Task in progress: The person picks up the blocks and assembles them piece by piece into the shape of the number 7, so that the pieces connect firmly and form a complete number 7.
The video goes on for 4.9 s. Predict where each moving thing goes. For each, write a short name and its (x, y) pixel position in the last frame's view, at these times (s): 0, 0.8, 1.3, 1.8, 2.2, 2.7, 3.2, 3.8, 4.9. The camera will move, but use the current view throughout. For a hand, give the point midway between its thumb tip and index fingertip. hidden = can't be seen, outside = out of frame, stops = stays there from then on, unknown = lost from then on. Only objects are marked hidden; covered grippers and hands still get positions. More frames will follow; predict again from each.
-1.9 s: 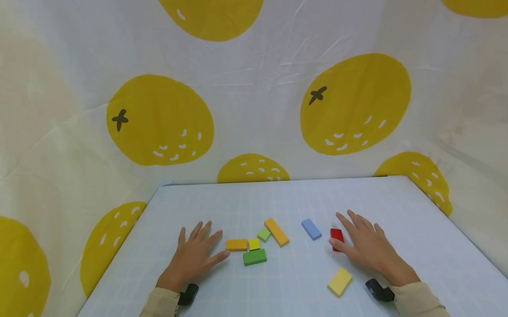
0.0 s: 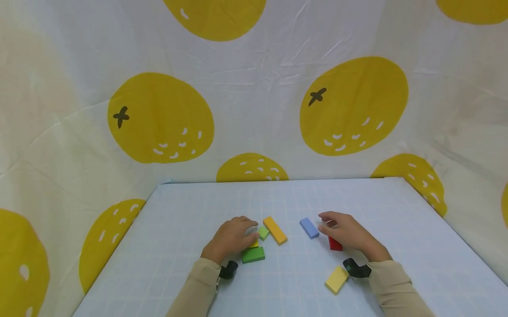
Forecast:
left hand: (257, 233) (273, 229) (277, 233) (278, 234) (278, 233) (279, 232) (275, 227) (273, 230) (276, 234)
right hand: (319, 224) (310, 228) stops

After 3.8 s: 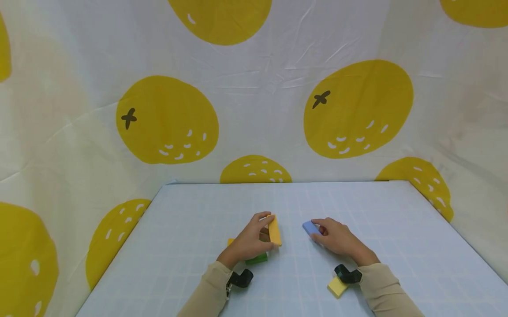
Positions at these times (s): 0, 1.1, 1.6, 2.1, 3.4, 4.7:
long orange block: (275, 231) (276, 235) (276, 234) (277, 236) (283, 262) (287, 274)
left hand: (276, 232) (278, 236) (278, 232) (279, 233) (286, 257) (292, 268)

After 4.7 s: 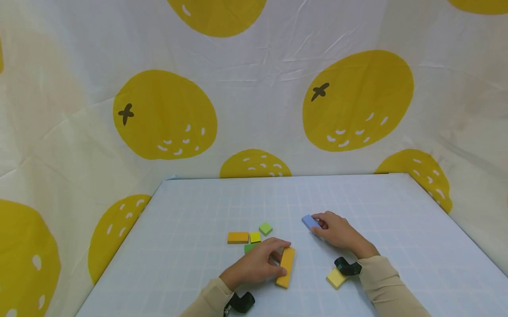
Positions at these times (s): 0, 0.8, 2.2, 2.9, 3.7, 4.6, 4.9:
left hand: (291, 261) (291, 266) (291, 264) (269, 252) (253, 247) stops

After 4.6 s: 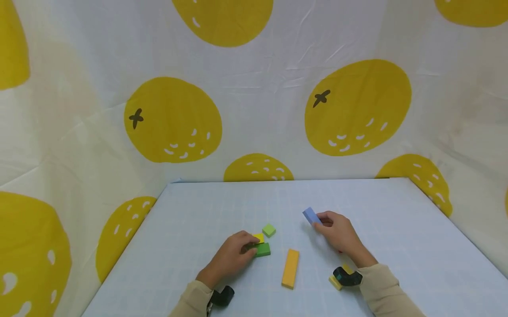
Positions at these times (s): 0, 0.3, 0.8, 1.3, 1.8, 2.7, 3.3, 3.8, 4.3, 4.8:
blue block: (313, 218) (313, 219) (314, 219) (316, 220) (314, 222) (306, 227) (304, 229) (302, 231) (299, 234) (298, 237)
right hand: (315, 222) (315, 218) (313, 217) (315, 218) (314, 218) (307, 224) (305, 226) (304, 227) (301, 231) (298, 234)

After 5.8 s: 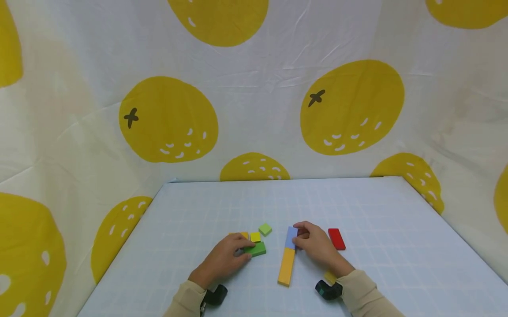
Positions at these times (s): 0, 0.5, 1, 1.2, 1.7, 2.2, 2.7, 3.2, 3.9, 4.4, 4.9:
right hand: (293, 236) (293, 237) (294, 237) (294, 237) (294, 237) (304, 234) (318, 240) (331, 256) (335, 271) stops

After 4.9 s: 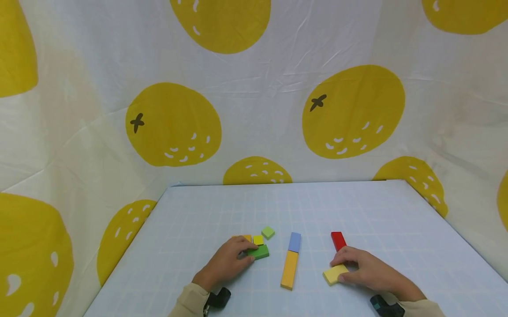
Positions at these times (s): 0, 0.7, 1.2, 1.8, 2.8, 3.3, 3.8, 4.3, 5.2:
pale yellow block: (336, 274) (335, 273) (336, 269) (333, 263) (328, 247) (323, 235) (319, 231) (314, 223) (310, 220)
right hand: (334, 275) (334, 276) (330, 270) (329, 259) (324, 242) (319, 229) (317, 225) (313, 218) (309, 216)

